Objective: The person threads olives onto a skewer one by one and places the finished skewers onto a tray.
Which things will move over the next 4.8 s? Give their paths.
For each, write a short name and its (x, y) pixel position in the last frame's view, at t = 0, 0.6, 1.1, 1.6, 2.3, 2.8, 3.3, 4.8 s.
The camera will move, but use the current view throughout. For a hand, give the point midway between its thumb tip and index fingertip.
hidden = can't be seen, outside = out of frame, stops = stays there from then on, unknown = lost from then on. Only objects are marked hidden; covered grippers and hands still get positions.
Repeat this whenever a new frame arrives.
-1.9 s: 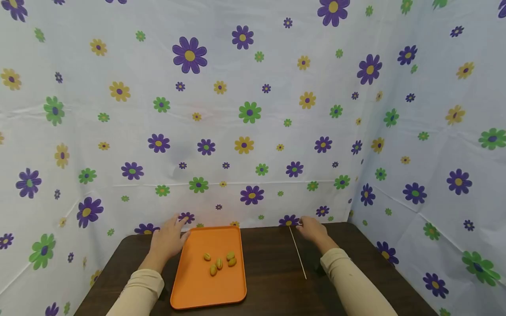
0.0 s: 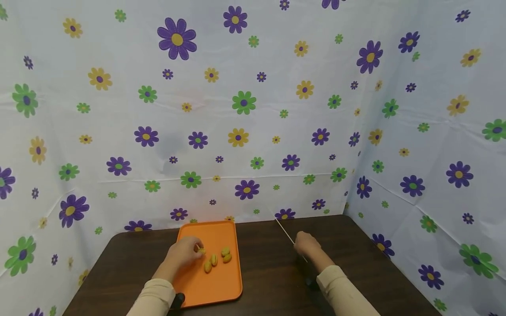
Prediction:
thin wooden skewer: (292, 240) (278, 221) (273, 227) (253, 229) (244, 234) (244, 238) (243, 236) (237, 237)
green olive: (202, 252) (202, 243) (204, 239) (207, 238) (212, 240) (213, 242) (213, 238) (211, 236)
left hand: (200, 255) (201, 247) (203, 243) (207, 243) (211, 244) (213, 246) (214, 242) (212, 239)
right hand: (299, 249) (295, 234) (291, 232) (282, 231) (275, 234) (274, 238) (272, 238) (266, 241)

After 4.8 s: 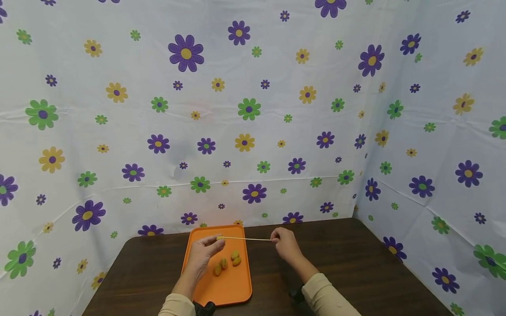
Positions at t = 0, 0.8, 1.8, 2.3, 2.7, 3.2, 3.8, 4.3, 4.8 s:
thin wooden skewer: (245, 239) (242, 237) (236, 237) (233, 237) (231, 236) (231, 236) (228, 238) stops
left hand: (221, 241) (221, 241) (223, 242) (224, 242) (225, 242) (228, 242) stops
right hand: (274, 243) (270, 241) (265, 240) (262, 239) (261, 239) (260, 239) (258, 240) stops

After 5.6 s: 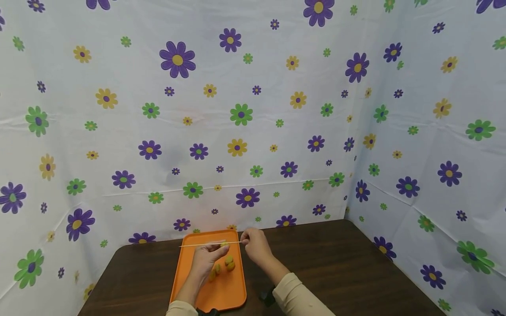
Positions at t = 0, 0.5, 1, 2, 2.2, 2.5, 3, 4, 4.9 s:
thin wooden skewer: (212, 244) (209, 245) (204, 246) (227, 233) (228, 233) (227, 234) (233, 235) (233, 247) (234, 247)
green olive: (225, 244) (227, 245) (229, 245) (246, 238) (248, 237) (248, 239) (253, 240) (253, 250) (254, 249)
green olive: (217, 269) (217, 269) (217, 269) (217, 269) (217, 269) (217, 269) (209, 250) (201, 248) (203, 247)
left hand: (227, 247) (228, 247) (230, 247) (217, 262) (219, 269) (218, 272) (209, 253) (201, 250) (203, 249)
right hand: (244, 246) (240, 246) (235, 247) (253, 239) (254, 240) (254, 241) (259, 242) (259, 249) (261, 250)

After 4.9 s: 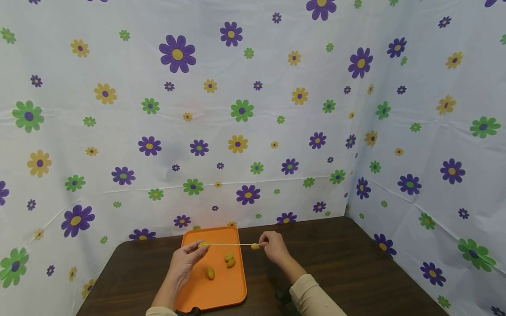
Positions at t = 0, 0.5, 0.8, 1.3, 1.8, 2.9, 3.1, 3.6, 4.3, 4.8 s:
thin wooden skewer: (235, 244) (232, 243) (229, 242) (227, 241) stops
green olive: (203, 244) (202, 241) (200, 240) (198, 239) (201, 239) (206, 238) (207, 238) (210, 238) (213, 237) (217, 238)
left hand: (204, 246) (201, 242) (197, 241) (197, 240) (200, 239) (206, 239) (208, 239) (211, 240) (215, 239) (217, 239)

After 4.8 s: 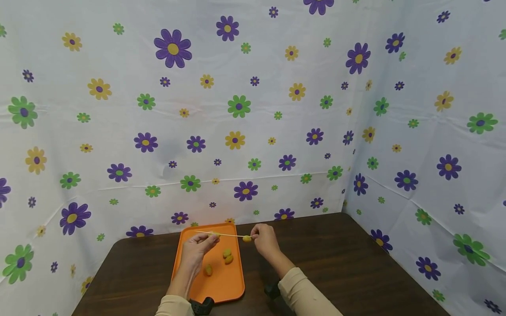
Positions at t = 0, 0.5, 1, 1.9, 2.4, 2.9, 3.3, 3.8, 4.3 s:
thin wooden skewer: (225, 234) (225, 235) (224, 236) (223, 236) (223, 236) (223, 236) (222, 236) (234, 227) (234, 231)
green olive: (214, 235) (216, 236) (218, 237) (222, 238) (224, 238) (228, 239) (229, 238) (241, 231) (242, 234)
left hand: (214, 236) (216, 237) (218, 239) (223, 239) (225, 239) (229, 240) (229, 240) (208, 256) (207, 272)

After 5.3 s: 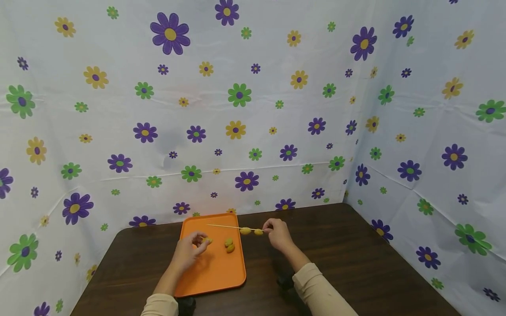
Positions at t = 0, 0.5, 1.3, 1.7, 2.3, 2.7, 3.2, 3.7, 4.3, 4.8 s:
thin wooden skewer: (238, 227) (239, 229) (238, 232) (237, 232) (238, 231) (237, 232) (236, 233) (232, 235) (229, 234) (226, 236)
green olive: (259, 232) (259, 233) (259, 235) (259, 236) (260, 234) (259, 235) (258, 236) (255, 238) (252, 236) (249, 237)
green olive: (245, 231) (246, 233) (247, 235) (247, 236) (247, 234) (246, 235) (245, 235) (242, 238) (239, 236) (237, 237)
green olive: (206, 241) (205, 235) (204, 233) (204, 233) (206, 231) (205, 233) (206, 233) (208, 235) (211, 234) (215, 236)
left hand: (207, 243) (206, 238) (203, 235) (204, 235) (206, 232) (206, 234) (206, 235) (210, 237) (213, 238) (217, 239)
right hand: (264, 232) (265, 234) (265, 236) (265, 236) (266, 235) (265, 235) (264, 236) (261, 238) (258, 237) (256, 238)

